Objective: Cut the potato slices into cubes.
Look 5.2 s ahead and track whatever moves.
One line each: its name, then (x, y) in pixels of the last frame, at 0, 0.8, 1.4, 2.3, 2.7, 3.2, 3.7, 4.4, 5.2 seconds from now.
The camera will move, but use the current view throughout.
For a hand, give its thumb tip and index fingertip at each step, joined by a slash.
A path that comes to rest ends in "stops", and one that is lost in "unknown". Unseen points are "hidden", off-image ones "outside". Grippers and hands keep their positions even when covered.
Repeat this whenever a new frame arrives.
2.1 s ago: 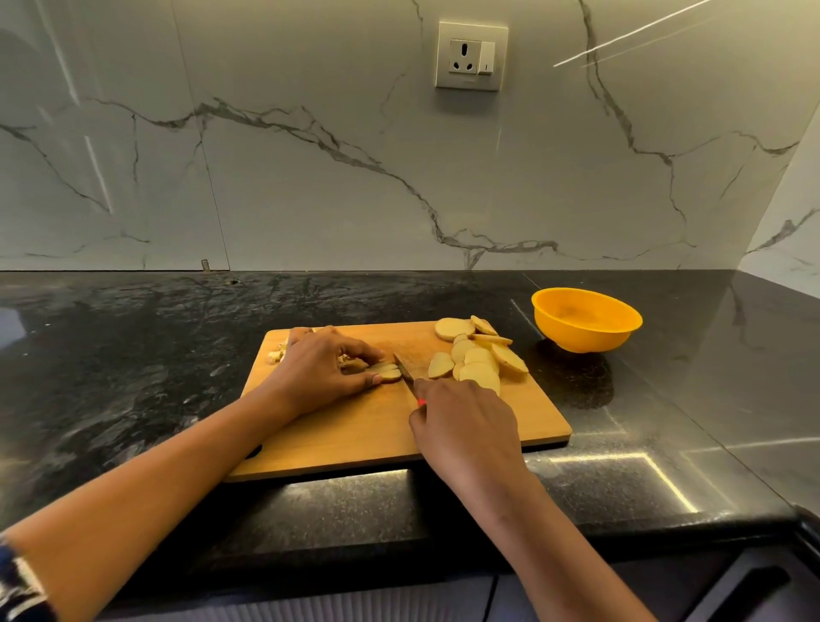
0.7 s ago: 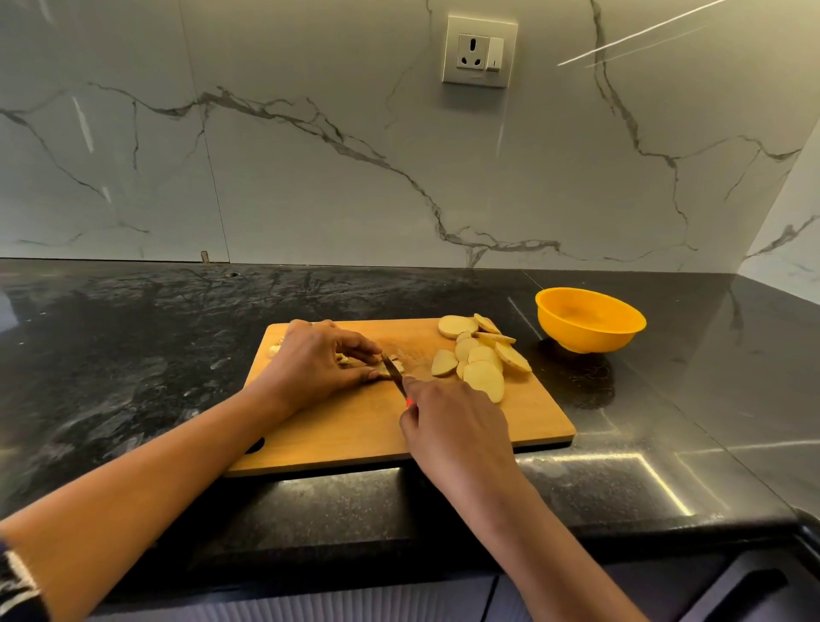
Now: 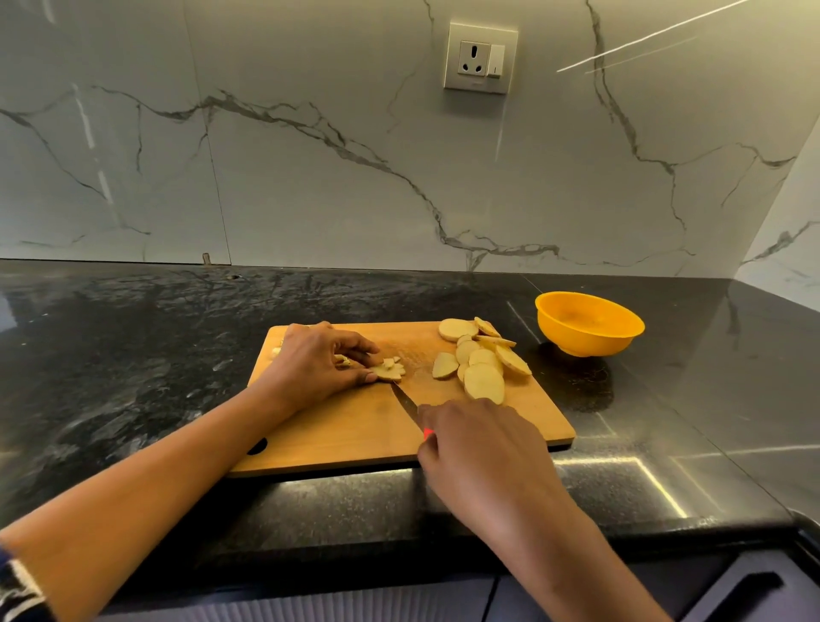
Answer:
small knife with red handle: (415, 415) (382, 374) (457, 356) (435, 345) (439, 344) (472, 313) (481, 315) (430, 365) (407, 374)
bunch of thin potato strips: (388, 369) (391, 367) (390, 369) (348, 357) hidden hidden hidden hidden hidden
small potato slice: (445, 365) (445, 365) (445, 365) (445, 365) (445, 365) (445, 365) (449, 367) (407, 381) (398, 381)
left hand: (377, 374)/(381, 347) (377, 370)/(378, 348) (394, 366)/(397, 337) (353, 340)/(357, 322) (358, 345)/(364, 340) (400, 323)/(399, 303) (450, 378)/(450, 352) (400, 385)/(403, 347) (385, 414)/(406, 378)
right hand: (412, 418)/(404, 402) (379, 392)/(380, 383) (457, 358)/(451, 326) (439, 353)/(440, 314) (442, 355)/(445, 315) (486, 336)/(485, 303) (488, 338)/(492, 302) (433, 373)/(428, 334) (408, 391)/(404, 376)

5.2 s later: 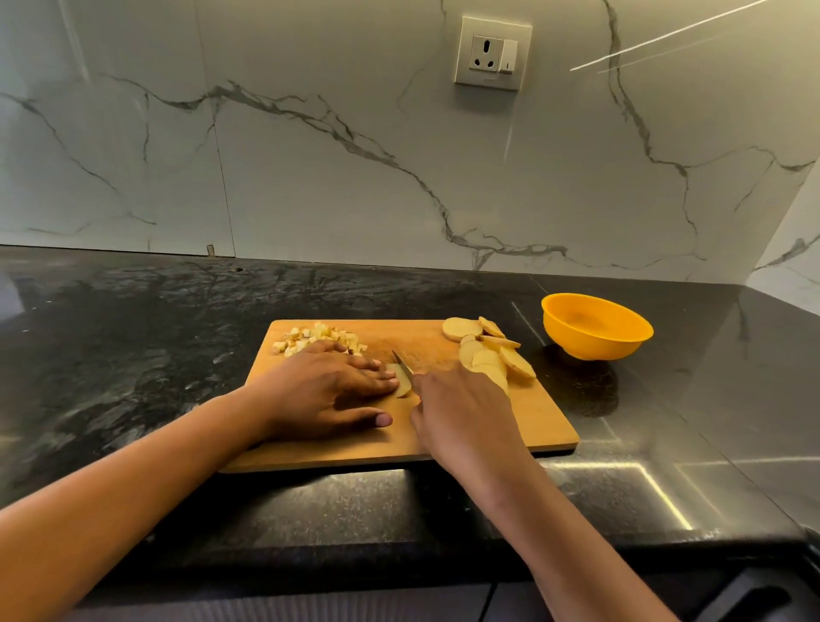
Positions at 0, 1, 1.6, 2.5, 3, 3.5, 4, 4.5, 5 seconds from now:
small knife with red handle: (409, 372) (409, 389) (426, 427) (463, 339) (458, 341) (458, 345) (459, 343) (443, 389) (426, 388)
left hand: (385, 412)/(408, 376) (387, 409)/(404, 385) (385, 411)/(404, 386) (392, 359)/(424, 349) (392, 371)/(425, 366) (389, 379)/(426, 349) (398, 376)/(413, 366) (398, 384)/(386, 347) (390, 387)/(394, 379)
right hand: (409, 389)/(405, 374) (406, 401)/(402, 380) (430, 458)/(416, 423) (467, 356)/(476, 308) (465, 361)/(470, 317) (462, 360)/(469, 313) (462, 359)/(472, 314) (445, 390)/(437, 363) (427, 389)/(420, 350)

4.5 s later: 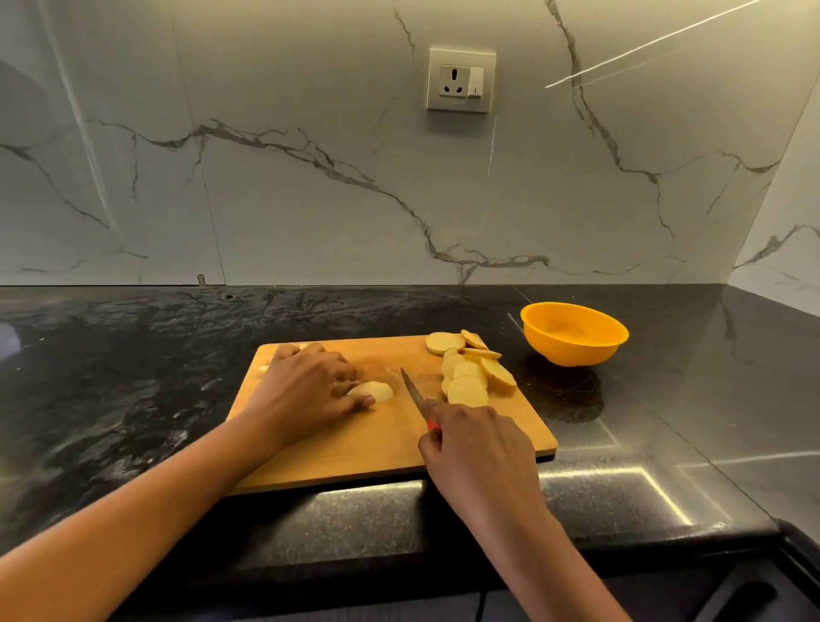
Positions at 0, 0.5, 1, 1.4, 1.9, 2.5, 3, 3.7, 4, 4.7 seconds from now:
small knife with red handle: (420, 403) (403, 403) (389, 398) (405, 415) (385, 402) (398, 431) (372, 405) (369, 409) (363, 407) (429, 330)
left hand: (375, 401)/(369, 365) (370, 404)/(376, 396) (377, 408)/(383, 397) (349, 412)/(370, 386) (350, 412)/(375, 391) (347, 411)/(367, 392) (341, 414)/(371, 392) (334, 414)/(357, 400) (337, 414)/(358, 401) (384, 402)/(404, 373)
right hand: (421, 404)/(415, 377) (404, 404)/(397, 366) (393, 416)/(390, 406) (405, 418)/(394, 394) (381, 412)/(377, 371) (397, 436)/(386, 415) (372, 415)/(370, 400) (365, 421)/(364, 396) (359, 422)/(359, 401) (435, 345)/(439, 309)

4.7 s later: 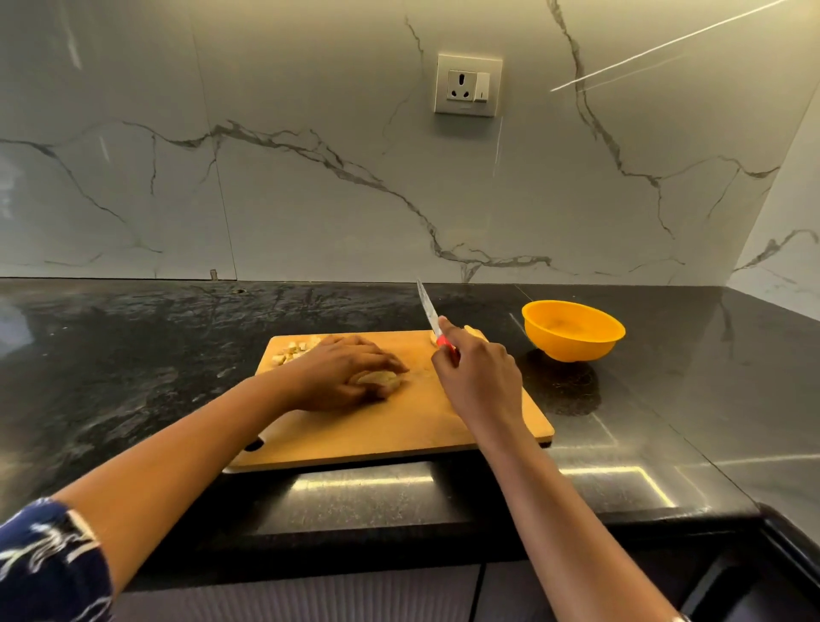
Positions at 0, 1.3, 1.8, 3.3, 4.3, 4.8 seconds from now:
small knife with red handle: (434, 323) (426, 342) (422, 342) (425, 337) (477, 312) (481, 310)
small potato slice: (381, 378) (371, 388) (377, 387) (350, 367) hidden hidden
thick round potato slice: (434, 337) (434, 337) (434, 337) (434, 337) (434, 337) (451, 334)
left hand: (391, 391)/(409, 365) (338, 366)/(351, 360) (369, 386)/(372, 380) (343, 365)/(355, 359) (368, 335)/(376, 320) (442, 348)/(452, 320)
right hand: (439, 337)/(444, 303) (430, 351)/(435, 317) (428, 353)/(431, 318) (432, 350)/(434, 315) (482, 326)/(487, 302) (485, 323)/(490, 299)

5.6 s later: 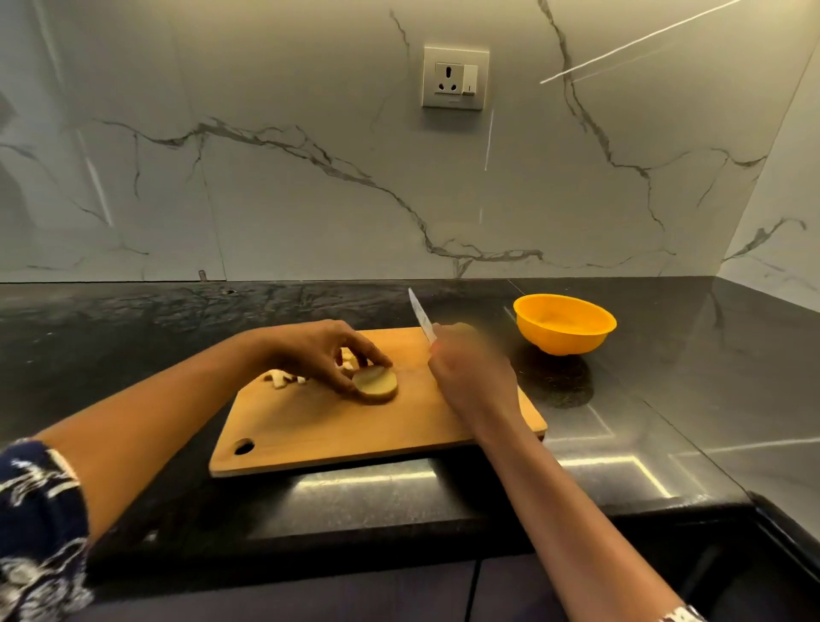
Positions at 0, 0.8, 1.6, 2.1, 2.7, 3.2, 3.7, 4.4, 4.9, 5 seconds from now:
small knife with red handle: (425, 322) (415, 346) (415, 347) (407, 372) (397, 384) (386, 374) (400, 397) (401, 388) (409, 377) (401, 388)
left hand: (359, 389)/(394, 364) (379, 390)/(378, 342) (335, 351)/(351, 352) (364, 392)/(370, 348) (365, 389)/(373, 380) stops
right hand: (434, 340)/(437, 309) (421, 358)/(422, 324) (419, 358)/(419, 321) (408, 382)/(405, 348) (403, 392)/(393, 351) (395, 391)/(386, 364) (406, 415)/(394, 364) (412, 390)/(404, 359) (422, 394)/(408, 358) (409, 395)/(394, 355)

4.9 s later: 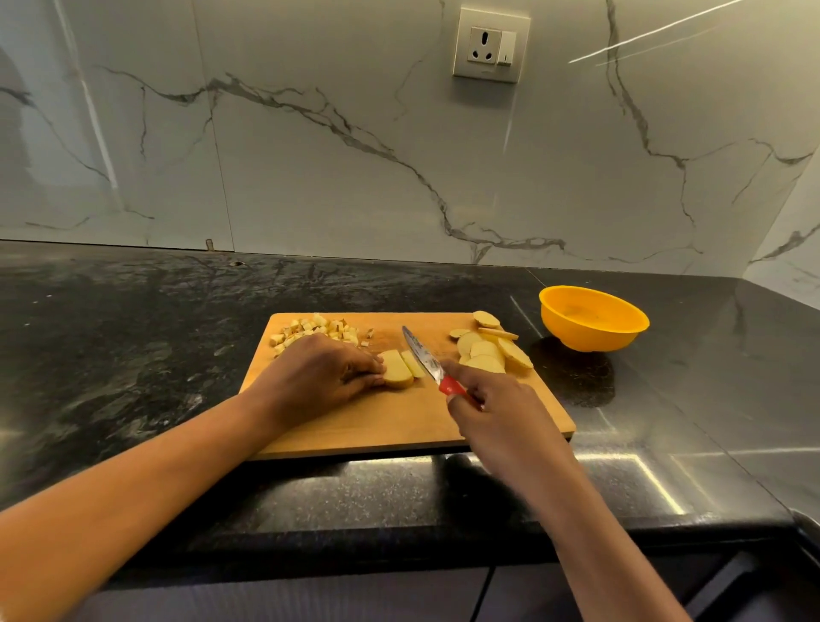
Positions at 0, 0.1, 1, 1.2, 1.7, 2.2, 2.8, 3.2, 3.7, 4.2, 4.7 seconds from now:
small knife with red handle: (433, 367) (425, 378) (400, 364) (399, 363) (415, 399) (406, 384) (403, 384) (390, 366) (412, 412) (392, 384) (377, 370)
right hand: (447, 386)/(433, 346) (434, 386)/(419, 341) (408, 386)/(396, 359) (405, 388)/(396, 363) (421, 426)/(412, 362) (416, 397)/(403, 363) (411, 394)/(409, 351) (400, 392)/(395, 387) (421, 428)/(421, 362) (399, 386)/(395, 339) (389, 399)/(384, 359)

